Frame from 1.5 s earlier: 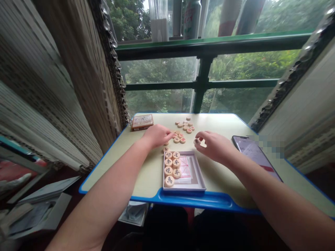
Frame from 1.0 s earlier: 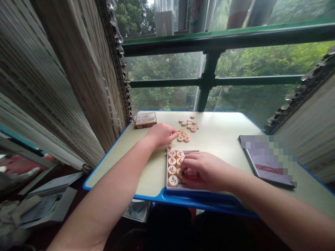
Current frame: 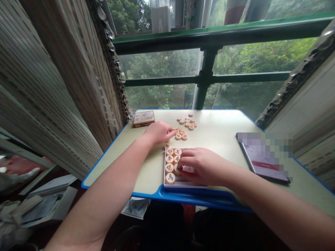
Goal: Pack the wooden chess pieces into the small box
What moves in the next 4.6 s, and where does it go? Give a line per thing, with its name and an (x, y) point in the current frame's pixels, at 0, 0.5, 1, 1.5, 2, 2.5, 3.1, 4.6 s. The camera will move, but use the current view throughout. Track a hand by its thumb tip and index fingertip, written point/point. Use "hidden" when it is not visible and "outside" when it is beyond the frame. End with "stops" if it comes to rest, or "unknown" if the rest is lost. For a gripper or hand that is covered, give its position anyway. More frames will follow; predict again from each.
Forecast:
left hand: (177, 132)/(170, 135) (177, 132)/(169, 137) (179, 131)/(169, 137) (178, 131)/(168, 136) (175, 139)/(176, 141) (169, 154)/(173, 151) (170, 155)/(172, 151) (173, 154)/(170, 150)
right hand: (184, 171)/(184, 173) (186, 151)/(184, 153) (183, 156)/(179, 155) (185, 154)/(180, 154) (183, 152)/(179, 150) (183, 154)/(175, 154) (182, 156)/(176, 154) (180, 175)/(171, 159)

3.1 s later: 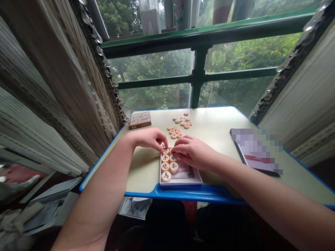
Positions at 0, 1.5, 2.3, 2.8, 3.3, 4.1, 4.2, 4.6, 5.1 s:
left hand: (165, 154)/(167, 150) (167, 152)/(165, 149) (167, 149)/(162, 148) (167, 143)/(163, 145) (169, 131)/(174, 131) (169, 136)/(177, 136) (168, 136)/(177, 135) (172, 137)/(175, 136) (171, 138)/(174, 135)
right hand: (177, 154)/(171, 153) (175, 173)/(166, 157) (172, 175)/(164, 159) (177, 156)/(171, 149) (182, 134)/(176, 135) (193, 135)/(184, 135) (194, 135)/(185, 134) (189, 136)/(182, 136) (191, 134)/(186, 135)

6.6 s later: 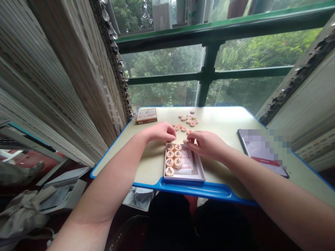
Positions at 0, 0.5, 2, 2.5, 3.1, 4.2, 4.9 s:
small open box tray: (184, 162) (188, 149) stops
round wooden chess piece, black horse character: (186, 142) (190, 132) (191, 155) (191, 155) (189, 156) (186, 157) (186, 157)
left hand: (173, 140)/(174, 141) (176, 134)/(176, 135) stops
right hand: (187, 142)/(189, 143) (192, 134)/(191, 134) (192, 155)/(195, 155) (195, 156)/(190, 152) (195, 156)/(189, 155) (187, 156)/(188, 158) (188, 156)/(193, 161)

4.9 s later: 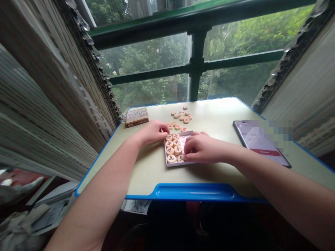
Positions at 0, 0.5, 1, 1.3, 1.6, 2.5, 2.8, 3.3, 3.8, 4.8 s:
left hand: (166, 135)/(169, 135) (166, 135)/(169, 135) (166, 134)/(169, 135) (166, 135)/(168, 136) (166, 135)/(169, 135) (166, 135)/(169, 135) (166, 134)/(169, 135) (162, 131)/(165, 132) (163, 136)/(167, 132) (166, 132)/(166, 129)
right hand: (184, 158)/(190, 161) (182, 156)/(187, 161) (181, 154)/(186, 162) (180, 156)/(187, 162) (181, 154)/(190, 162) (185, 159)/(190, 158) (182, 160)/(189, 157) (181, 154)/(189, 155) (182, 137)/(188, 142) (186, 156)/(179, 160)

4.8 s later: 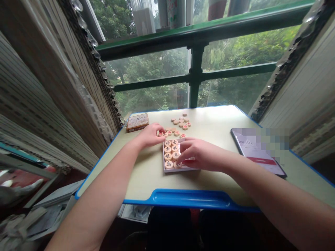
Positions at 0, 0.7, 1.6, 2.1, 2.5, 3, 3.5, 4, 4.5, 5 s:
round wooden chess piece, black character: hidden hidden hidden hidden (168, 137) (174, 136) (169, 133) (170, 134) (174, 141) (175, 142)
left hand: (165, 138)/(166, 135) (165, 139)/(165, 136) (167, 140)/(167, 138) (166, 140)/(167, 138) (167, 138)/(168, 137) (172, 139)/(173, 137) (169, 135)/(169, 136) (169, 136)/(170, 135) (176, 147)/(177, 141) (176, 149)/(176, 141)
right hand: (183, 163)/(177, 166) (178, 166)/(174, 168) (179, 165)/(175, 168) (180, 163)/(175, 162) (194, 140)/(189, 140) (191, 137)/(187, 139) (184, 141)/(179, 142) (184, 143)/(179, 145) (179, 146)/(177, 146) (177, 146)/(177, 144)

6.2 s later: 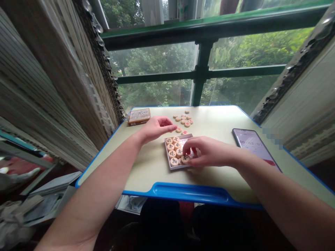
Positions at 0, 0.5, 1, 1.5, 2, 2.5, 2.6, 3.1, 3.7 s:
left hand: (178, 127)/(173, 128) (179, 127)/(173, 129) (178, 128)/(173, 130) (172, 133)/(169, 135) (170, 141)/(169, 141) (170, 141)/(170, 141) (170, 140)/(170, 141) (167, 131)/(166, 132) (163, 129)/(165, 130)
right hand: (190, 162)/(185, 157) (190, 159)/(185, 159) (189, 159)/(187, 159) (191, 157)/(188, 159) (191, 154)/(188, 157) (185, 142)/(178, 140) (184, 143)/(177, 141) (189, 139)/(181, 137) (197, 129)/(187, 129)

